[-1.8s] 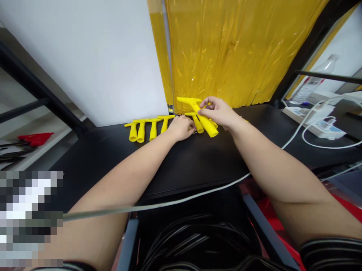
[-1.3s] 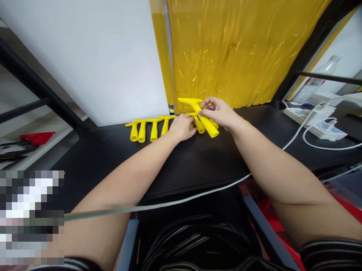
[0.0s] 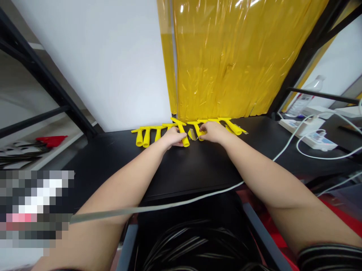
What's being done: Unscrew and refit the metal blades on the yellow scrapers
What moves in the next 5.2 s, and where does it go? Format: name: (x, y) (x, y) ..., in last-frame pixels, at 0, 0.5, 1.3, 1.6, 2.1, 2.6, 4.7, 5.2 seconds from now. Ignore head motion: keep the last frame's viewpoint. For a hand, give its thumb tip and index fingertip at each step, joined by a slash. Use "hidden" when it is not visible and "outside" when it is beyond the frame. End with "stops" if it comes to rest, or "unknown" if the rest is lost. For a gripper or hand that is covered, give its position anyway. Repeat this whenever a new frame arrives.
yellow scraper handle: (182, 132) (176, 124) (184, 130) stops
left hand: (187, 138)/(186, 133) (182, 133)/(177, 124) (191, 136)/(186, 129) (191, 142)/(187, 132) (191, 141)/(189, 132) (172, 130)/(170, 127) (174, 136)/(173, 132) (174, 135)/(173, 132)

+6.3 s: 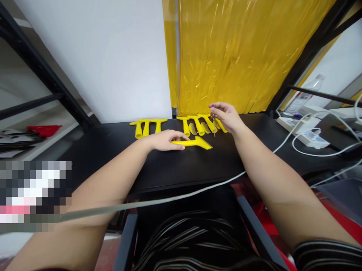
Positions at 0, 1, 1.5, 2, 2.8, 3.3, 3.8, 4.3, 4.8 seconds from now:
metal blade with yellow clamp plate: (207, 143) (205, 148) stops
small thin screwdriver: (214, 123) (201, 127) (202, 127) (201, 127) stops
right hand: (208, 110)/(210, 107) (200, 121)/(204, 119) (200, 121)/(206, 119) (200, 122)/(206, 119) (198, 122)/(203, 121) (199, 119)/(201, 117) (199, 112)/(201, 123) (196, 115)/(194, 121) (198, 111)/(202, 118)

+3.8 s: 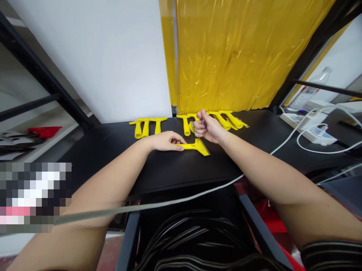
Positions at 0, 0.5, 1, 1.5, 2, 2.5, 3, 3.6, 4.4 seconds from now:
metal blade with yellow clamp plate: (204, 148) (204, 148) (205, 150) (204, 149) (203, 149) (202, 149) (202, 149) (201, 148) (197, 150)
small thin screwdriver: (200, 128) (198, 127) (200, 127) (199, 127) (199, 128) (199, 131) (198, 131) (196, 128) (192, 133)
right hand: (199, 110)/(201, 121) (196, 113)/(194, 120) (198, 109)/(202, 116) (198, 109)/(201, 117) (198, 109)/(199, 118) (197, 109)/(198, 117) (197, 109)/(200, 117) (196, 113)/(197, 119) (191, 113)/(194, 120)

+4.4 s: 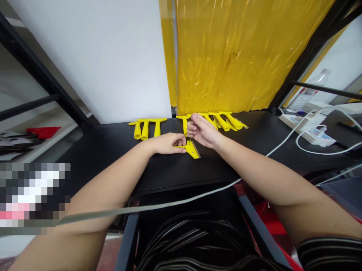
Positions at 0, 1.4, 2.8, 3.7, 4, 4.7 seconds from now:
small thin screwdriver: (192, 134) (190, 139) stops
right hand: (191, 113)/(194, 121) (189, 125)/(193, 128) (186, 128)/(188, 130) (188, 124)/(191, 129) (187, 123)/(188, 126) (187, 117)/(190, 130)

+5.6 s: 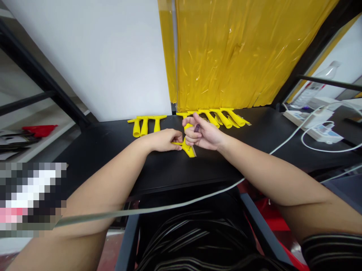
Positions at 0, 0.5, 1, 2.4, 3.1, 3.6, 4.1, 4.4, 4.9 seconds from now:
yellow scraper handle: (179, 144) (179, 143) (179, 143) (182, 136) (166, 126) (174, 127) (174, 128) (174, 130) (157, 130)
small thin screwdriver: (194, 135) (194, 134) (195, 131) (208, 141) (212, 143) (214, 144) (209, 145) hidden hidden
left hand: (182, 150)/(181, 145) (182, 149)/(181, 144) (182, 148)/(178, 143) (186, 141)/(182, 137) (169, 131)/(165, 128) (176, 132)/(172, 128) (178, 132)/(174, 128) (177, 133)/(174, 130) (167, 126)/(164, 120)
right hand: (188, 112)/(189, 127) (189, 112)/(187, 127) (192, 109)/(191, 123) (187, 133)/(190, 125) (188, 146)/(187, 145) (186, 129)/(188, 127) (184, 136)/(187, 128) (185, 136)/(185, 135) (187, 146)/(187, 144)

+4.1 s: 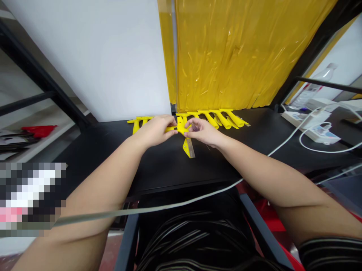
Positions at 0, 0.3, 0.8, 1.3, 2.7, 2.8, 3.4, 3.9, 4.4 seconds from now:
yellow scraper handle: (174, 129) (174, 131) (157, 130) (184, 129) (204, 115) (204, 115) (203, 115) (202, 116) (189, 125)
metal blade with yellow clamp plate: (189, 149) (189, 149) (189, 149) (189, 149) (176, 142) (175, 140) (177, 130) stops
left hand: (177, 133)/(174, 129) (176, 134)/(173, 131) (167, 127)/(164, 121) (185, 120)/(177, 119) (171, 143)/(180, 143) (170, 141)/(178, 141) (174, 134)/(179, 130) (178, 128)/(178, 123) (197, 136)/(190, 126)
right hand: (184, 136)/(186, 128) (185, 137)/(185, 136) (186, 146)/(186, 145) (177, 133)/(183, 132) (199, 112)/(202, 117) (199, 113)/(201, 117) (196, 114)/(201, 117) (195, 115)/(200, 119) (185, 122)/(187, 126)

